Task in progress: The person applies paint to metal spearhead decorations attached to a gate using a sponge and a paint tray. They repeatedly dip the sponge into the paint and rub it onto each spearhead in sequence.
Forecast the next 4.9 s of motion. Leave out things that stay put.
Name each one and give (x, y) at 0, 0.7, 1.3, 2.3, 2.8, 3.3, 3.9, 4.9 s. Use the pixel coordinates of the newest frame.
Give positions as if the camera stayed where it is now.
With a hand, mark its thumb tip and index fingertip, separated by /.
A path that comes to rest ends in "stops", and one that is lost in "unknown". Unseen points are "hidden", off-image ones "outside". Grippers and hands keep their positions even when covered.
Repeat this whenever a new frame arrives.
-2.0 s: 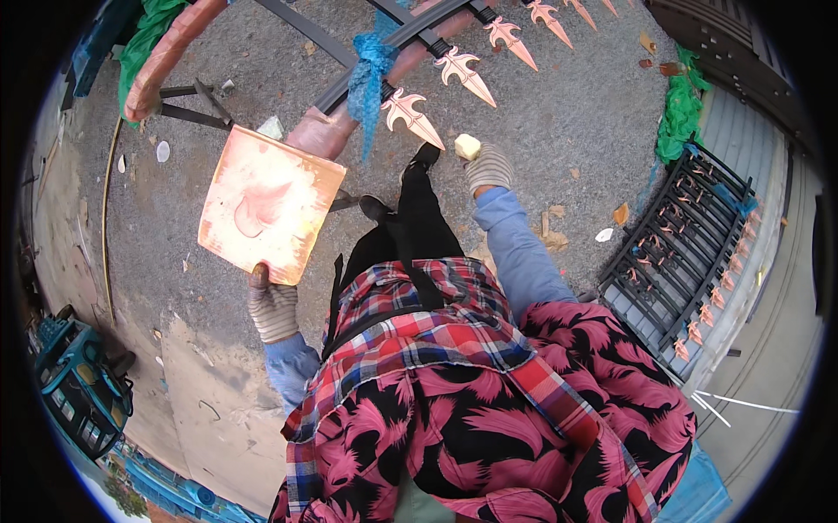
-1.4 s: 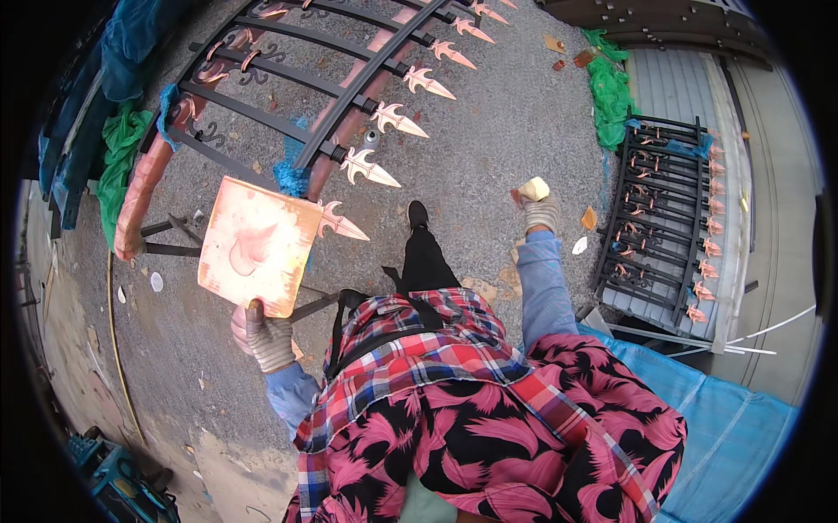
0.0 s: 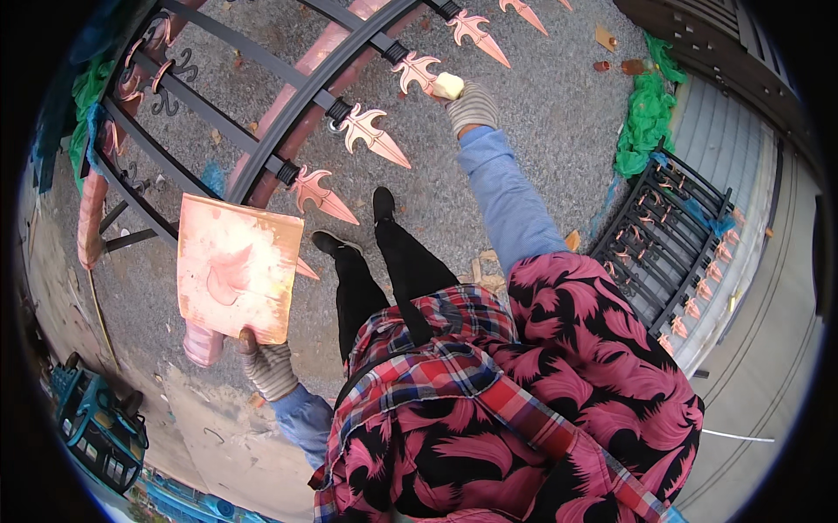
paint-covered cardboard tray: (237, 268) (234, 286) (223, 288) (206, 313) (207, 320) (209, 331) (213, 345) (222, 348)
small yellow sponge: (446, 86) (464, 71) (414, 63) (444, 99) (394, 153) (345, 130) (293, 222) (290, 176)
left hand: (242, 337)/(241, 313) (243, 345)/(243, 324) (231, 349)/(234, 329) (221, 371)/(223, 351) (223, 374)/(224, 356) (227, 379)/(226, 363) (229, 386)/(229, 371) (238, 385)/(239, 370)
right hand: (445, 105)/(465, 95) (436, 77)/(456, 66) (399, 78)/(417, 67) (418, 118)/(438, 105) (370, 159)/(388, 145) (340, 148)/(356, 131) (289, 242)/(295, 220) (283, 193)/(294, 174)

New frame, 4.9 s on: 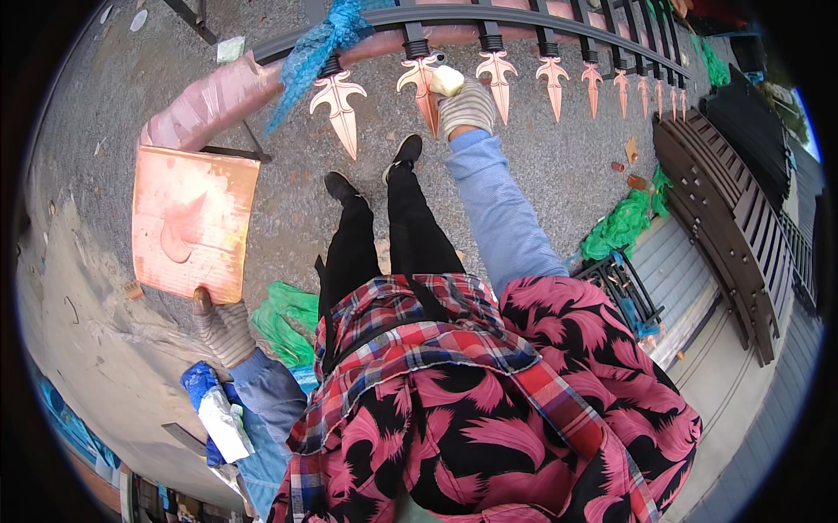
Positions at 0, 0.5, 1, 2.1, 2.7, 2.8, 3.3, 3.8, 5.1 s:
paint-covered cardboard tray: (194, 224) (198, 218) (200, 212) hidden (205, 195) (192, 210) (262, 106) (444, 14) (444, 48)
small yellow sponge: (445, 81) (422, 71) (463, 141) (471, 116) (384, 84) (341, 123) (570, 181) (623, 157) (588, 73)
right hand: (426, 89)/(445, 82) (422, 87)/(443, 71) (461, 146)/(474, 140) (455, 130)/(474, 119) (372, 103)/(394, 88) (361, 130)/(370, 117) (556, 184)/(567, 185) (613, 155)/(619, 155) (580, 73)/(587, 78)

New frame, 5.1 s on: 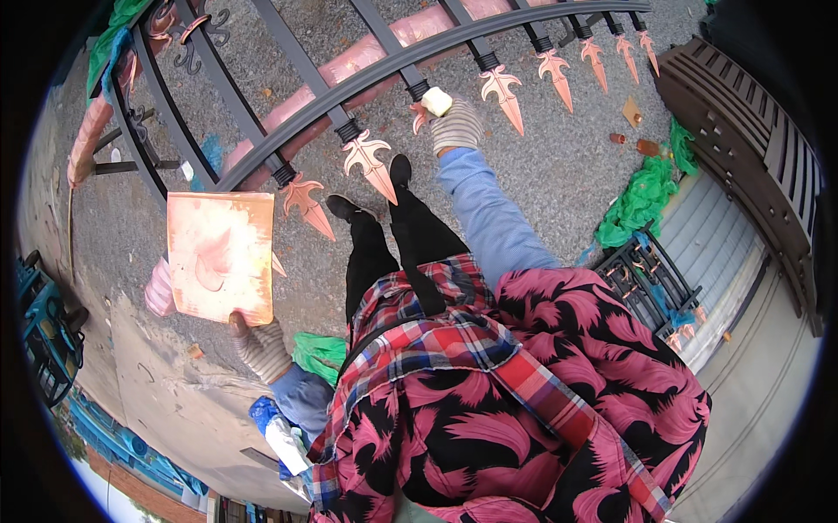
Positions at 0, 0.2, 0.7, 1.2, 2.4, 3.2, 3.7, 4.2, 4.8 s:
paint-covered cardboard tray: (221, 258) (220, 266) (204, 280) (203, 306) (292, 342) (391, 189) (414, 215) (380, 213) (421, 158)
small yellow sponge: (436, 102) (451, 104) (467, 86) (412, 160) (476, 147) (571, 55) (613, 93) (633, 118) (659, 155)
left hand: (233, 321)/(233, 297) (233, 327)/(233, 305) (222, 337)/(221, 316) (225, 354)/(220, 335) (325, 384)/(308, 362) (418, 264)/(396, 236) (452, 290)/(411, 257) (401, 298)/(379, 261) (421, 255)/(397, 214)
right hand: (420, 112)/(440, 107) (432, 109)/(451, 106) (448, 98)/(465, 93) (403, 174)/(419, 153) (469, 151)/(471, 135) (573, 66)/(581, 65) (606, 96)/(613, 91) (622, 114)/(628, 113) (654, 145)/(653, 149)

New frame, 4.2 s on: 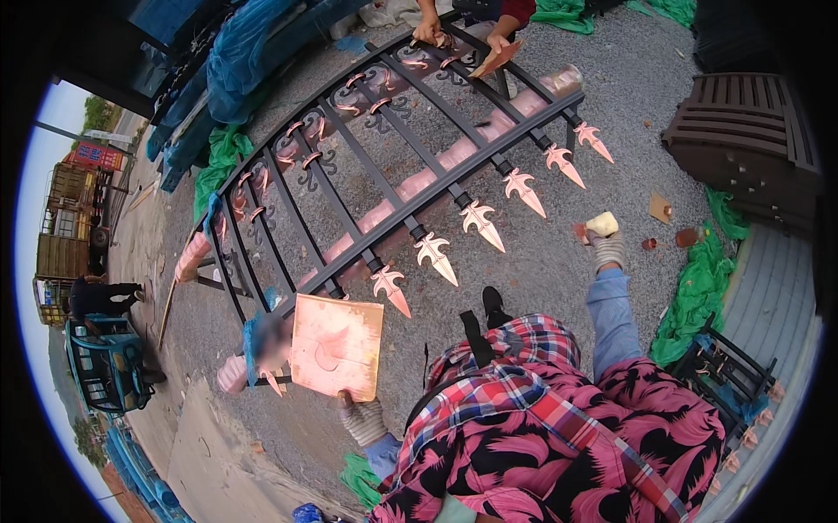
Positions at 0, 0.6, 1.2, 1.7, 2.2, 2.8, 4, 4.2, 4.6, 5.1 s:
paint-covered cardboard tray: (335, 346) (350, 314) (355, 322) (372, 298) (372, 309) (364, 309) (355, 335) (343, 355) (356, 371) (366, 345)
small yellow sponge: (600, 226) (633, 253) (624, 240) (613, 197) (547, 159) (570, 152) (575, 182) (558, 172) (586, 182) (612, 222)
left hand: (338, 397)/(339, 377) (342, 370)/(343, 348) (349, 375)/(350, 354) (368, 355)/(367, 336) (390, 358)/(390, 343) (387, 362)/(383, 347) (387, 381)/(376, 368) (375, 404)/(364, 393) (380, 415)/(365, 403) (382, 392)/(374, 367)
right hand: (584, 229)/(596, 223) (623, 245)/(626, 249) (617, 236)/(622, 238) (598, 201)/(608, 195) (544, 167)/(552, 156) (555, 158)/(565, 155) (565, 182)/(570, 177) (562, 182)/(567, 173) (577, 193)/(585, 188) (596, 221)/(604, 216)

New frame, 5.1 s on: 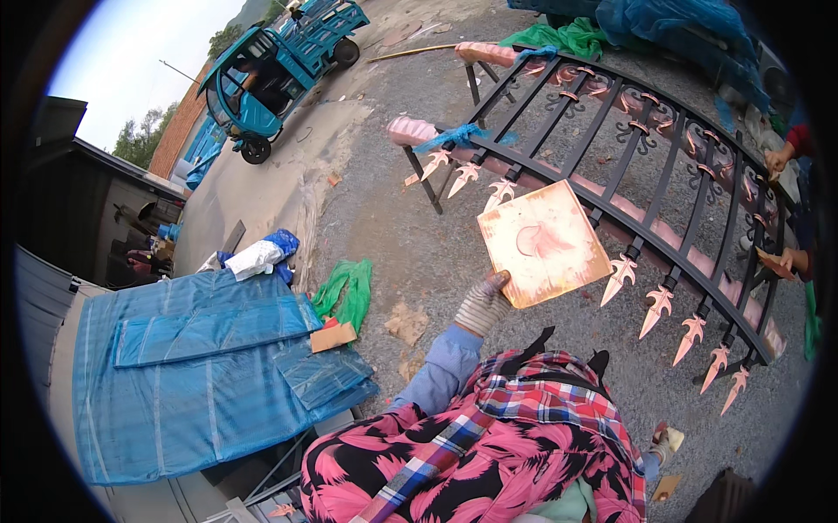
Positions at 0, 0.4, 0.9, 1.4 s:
paint-covered cardboard tray: (542, 245) (609, 294) (670, 375) (680, 404)
small yellow sponge: (669, 439) (684, 440) (684, 447) (690, 470)
left hand: (506, 275)/(519, 259) (561, 302)/(581, 291) (632, 373)/(646, 364) (648, 416)/(659, 401)
right hand: (670, 423)/(673, 430) (682, 448)/(690, 431) (680, 455)/(687, 429) (690, 481)/(697, 456)

